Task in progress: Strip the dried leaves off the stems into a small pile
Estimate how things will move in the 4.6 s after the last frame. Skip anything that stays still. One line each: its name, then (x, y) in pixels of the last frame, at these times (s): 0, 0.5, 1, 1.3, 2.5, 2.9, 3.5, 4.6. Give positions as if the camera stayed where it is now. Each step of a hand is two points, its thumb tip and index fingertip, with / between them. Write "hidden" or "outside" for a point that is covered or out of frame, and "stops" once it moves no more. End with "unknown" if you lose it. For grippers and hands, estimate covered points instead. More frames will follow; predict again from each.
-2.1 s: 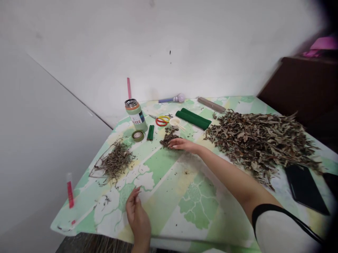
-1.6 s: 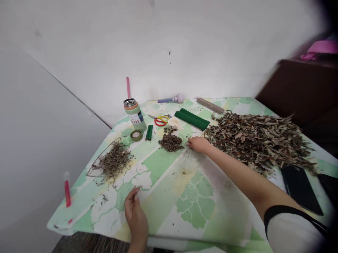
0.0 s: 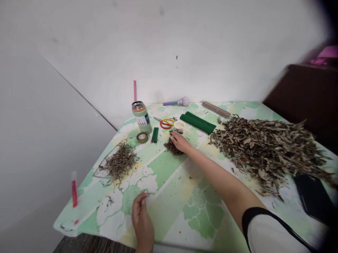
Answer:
small pile of crumbled dried leaves: (175, 146) (175, 147) (176, 145) (176, 144) (171, 141) (172, 141) stops
right hand: (171, 137)/(170, 133) (168, 137)/(167, 137) (177, 132)/(173, 135) (177, 132)/(174, 133) (167, 143)/(166, 134) (168, 151)/(164, 146) (183, 144)/(180, 148) (183, 196)/(177, 187)

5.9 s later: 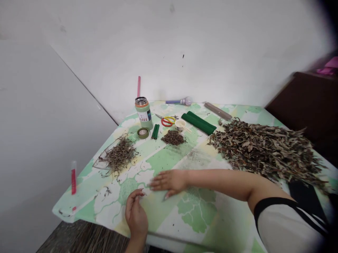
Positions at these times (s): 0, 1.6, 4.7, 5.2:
dried leafy sprig: hidden hidden (269, 174) (270, 168)
left hand: (138, 196)/(141, 194) (145, 195)/(148, 195) unknown
right hand: (166, 200)/(152, 189) (175, 162)/(170, 151) (262, 172)/(257, 170) (271, 164)/(269, 165)

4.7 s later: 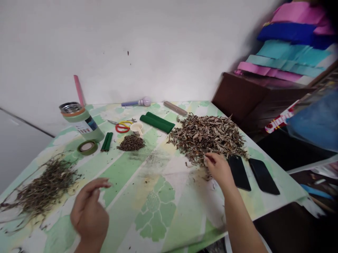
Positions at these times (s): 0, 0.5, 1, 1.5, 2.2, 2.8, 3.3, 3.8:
dried leafy sprig: (207, 160) (210, 153) (146, 162) (144, 163) (145, 168) (197, 141) hidden hidden
right hand: (202, 159)/(200, 159) (209, 150)/(210, 150) (146, 162)/(146, 161) (147, 164)/(147, 163) (146, 167)/(147, 165) (198, 142)/(197, 138) (203, 139)/(204, 130) (213, 113)/(214, 117)

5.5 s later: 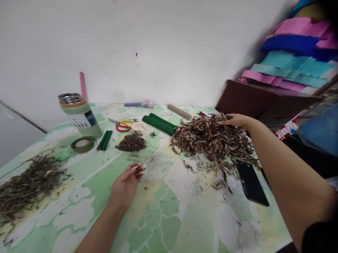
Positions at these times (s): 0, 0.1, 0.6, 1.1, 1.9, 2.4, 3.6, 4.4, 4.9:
small curled dried sprig: (153, 134) (153, 134) (153, 134) (153, 134) (153, 134) (153, 134) (150, 133) (115, 162) (116, 161)
left hand: (136, 168)/(138, 164) (137, 168)/(139, 165) (139, 168)/(141, 166) (138, 168)/(139, 166) (142, 169)/(142, 167) (142, 170)/(143, 168) (142, 171)/(143, 169) (123, 163)/(128, 165) unknown
right hand: (219, 122)/(224, 116) (217, 120)/(224, 111) (205, 137)/(211, 127) (193, 150)/(194, 135) (200, 137)/(202, 124) (183, 143)/(183, 144) (154, 136)/(155, 137) (152, 120)/(155, 128) (134, 120)/(136, 119)

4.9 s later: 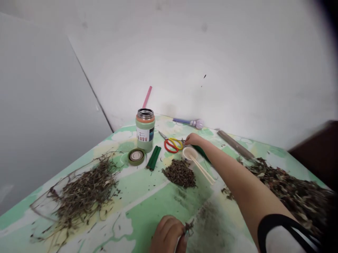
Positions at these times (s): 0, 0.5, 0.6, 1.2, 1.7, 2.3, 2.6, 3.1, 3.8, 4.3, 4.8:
small curled dried sprig: (187, 247) (186, 237) (186, 243) (174, 235) (176, 251) outside outside outside outside outside outside
thin strip of olive floral tape: (183, 141) (183, 141) (183, 141) (186, 139) (205, 108) hidden hidden hidden hidden hidden hidden
right hand: (184, 143)/(187, 143) (193, 133)/(193, 133) (192, 134)/(192, 134) (182, 134)/(183, 134) (201, 101)/(201, 99) unknown

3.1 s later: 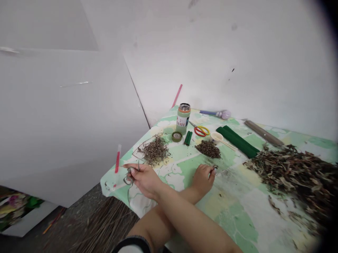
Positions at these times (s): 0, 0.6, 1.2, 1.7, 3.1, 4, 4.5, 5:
small curled dried sprig: (215, 167) (213, 166) (213, 167) (214, 167) (216, 173) (227, 184) stops
thin strip of olive floral tape: (129, 175) (110, 203) hidden hidden hidden hidden hidden hidden
left hand: (215, 172)/(215, 174) (214, 171)/(214, 173) (214, 171)/(214, 174) (214, 171)/(213, 174) (216, 172)/(215, 179) (227, 183)/(221, 190) (228, 183)/(223, 190) (226, 181)/(222, 190)
right hand: (127, 171)/(125, 168) (108, 204)/(102, 202) (85, 231)/(92, 206) (97, 209)/(93, 208) (232, 187)/(226, 181) (228, 187)/(225, 186) (232, 185)/(231, 189) (236, 185)/(233, 191)

